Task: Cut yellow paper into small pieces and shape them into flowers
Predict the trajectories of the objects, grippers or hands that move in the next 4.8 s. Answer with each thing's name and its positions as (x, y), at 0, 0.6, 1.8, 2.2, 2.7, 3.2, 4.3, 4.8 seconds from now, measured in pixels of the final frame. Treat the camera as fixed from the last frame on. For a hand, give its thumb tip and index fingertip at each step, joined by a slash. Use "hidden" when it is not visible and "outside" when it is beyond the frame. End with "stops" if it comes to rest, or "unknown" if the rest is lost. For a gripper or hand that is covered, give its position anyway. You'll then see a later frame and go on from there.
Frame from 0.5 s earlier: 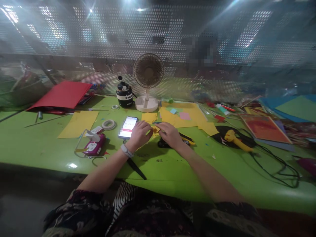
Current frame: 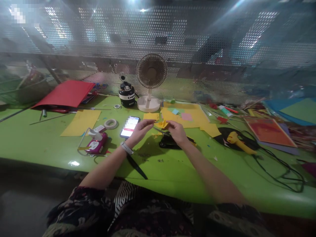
yellow paper flower: (162, 125) (162, 124) (158, 129) (157, 130) (158, 131) (156, 131) (158, 128) (157, 127)
left hand: (153, 125)/(155, 121) (154, 126)/(157, 123) (155, 130)/(157, 127) (153, 130)/(156, 129) (155, 132)/(155, 134) (154, 132)/(154, 135) (154, 130)/(157, 122) (154, 128)/(156, 126)
right hand: (164, 125)/(161, 123) (162, 125)/(161, 123) (162, 129)/(157, 126) (163, 130)/(156, 127) (161, 131)/(156, 129) (159, 133)/(155, 129) (161, 131)/(157, 123) (160, 130)/(157, 129)

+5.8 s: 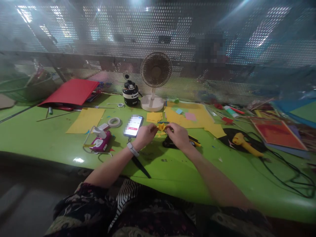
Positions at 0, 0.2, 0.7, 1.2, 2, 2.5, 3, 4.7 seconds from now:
yellow paper flower: (161, 127) (161, 125) (161, 126) (161, 126) (154, 131) stops
left hand: (157, 129)/(156, 131) (156, 128)/(156, 130) (155, 128)/(154, 130) (157, 127)/(156, 129) (149, 130)/(149, 126) (148, 124)/(149, 121) (149, 124)/(150, 123) (148, 121)/(149, 120)
right hand: (167, 128)/(165, 128) (166, 128)/(163, 129) (166, 128)/(164, 129) (164, 128)/(163, 129) (182, 124)/(181, 125) (185, 123)/(184, 124) (199, 121)/(198, 121) (159, 122)/(154, 117)

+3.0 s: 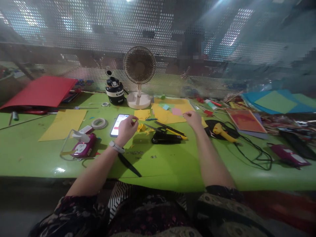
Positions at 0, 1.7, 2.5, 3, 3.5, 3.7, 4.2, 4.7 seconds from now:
small yellow paper strip: hidden (141, 115) (141, 114) (147, 123) (148, 126) stops
left hand: (136, 122)/(138, 120) (135, 119)/(136, 117) (135, 112)/(141, 117) (144, 119)/(148, 120) (152, 130)/(154, 127) stops
right hand: (184, 115)/(183, 116) (147, 119)/(142, 114) (145, 111)/(142, 111) (150, 125)/(151, 126) (151, 127)/(155, 127) stops

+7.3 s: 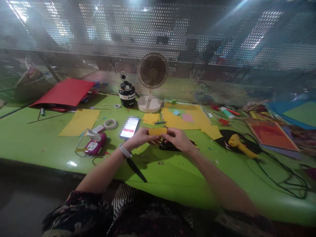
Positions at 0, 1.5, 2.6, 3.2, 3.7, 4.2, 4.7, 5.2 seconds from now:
small yellow paper strip: (157, 132) (154, 123) (145, 113) (159, 137) (161, 142) (162, 139) (164, 141) (164, 141)
black stapler: (170, 145) (170, 145) (175, 145) (182, 135) (188, 138) stops
left hand: (161, 138)/(160, 138) (156, 128)/(154, 129) (146, 117)/(144, 120) (157, 139)/(153, 141) (161, 137)/(157, 140) (164, 143)/(160, 144) (165, 148)/(169, 144) (166, 148)/(166, 147)
right hand: (161, 135)/(165, 137) (173, 130)/(173, 131) (170, 146)/(167, 139) (179, 138)/(177, 126) (165, 146)/(159, 145) (164, 146)/(162, 145) (165, 141)/(166, 141) (164, 142)/(166, 141)

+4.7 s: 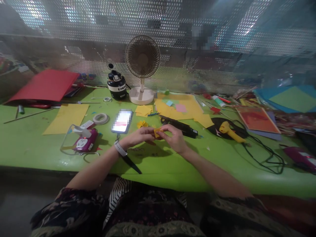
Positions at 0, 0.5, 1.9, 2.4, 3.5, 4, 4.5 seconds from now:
small yellow paper strip: (157, 133) (157, 132) (157, 133) (156, 135) (155, 131) (152, 140) (151, 147)
left hand: (158, 139)/(162, 136) (159, 139)/(160, 138) (159, 140)/(160, 140) (159, 138)/(158, 141) (156, 136)/(152, 140) (153, 139)/(150, 140) (153, 148)/(147, 147)
right hand: (158, 132)/(159, 133) (157, 134)/(159, 132) (156, 134)/(161, 127) (157, 134)/(160, 135) (156, 134)/(160, 141) (152, 141)/(158, 147) (166, 120)/(170, 128)

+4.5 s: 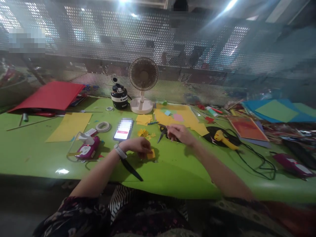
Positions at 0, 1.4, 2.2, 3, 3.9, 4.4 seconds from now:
larger yellow paper piece: (200, 129) (200, 129) (200, 129) (200, 129) (199, 127) (180, 117)
left hand: (154, 155)/(148, 154) (150, 130)/(146, 132) (141, 129)/(140, 128) (142, 128)/(141, 128) (143, 129)/(141, 129) (153, 134)/(154, 132)
right hand: (166, 128)/(169, 136) (168, 115)/(168, 118) (157, 130)/(154, 122) (168, 116)/(166, 113) (198, 131)/(198, 130) (185, 124)/(180, 121)

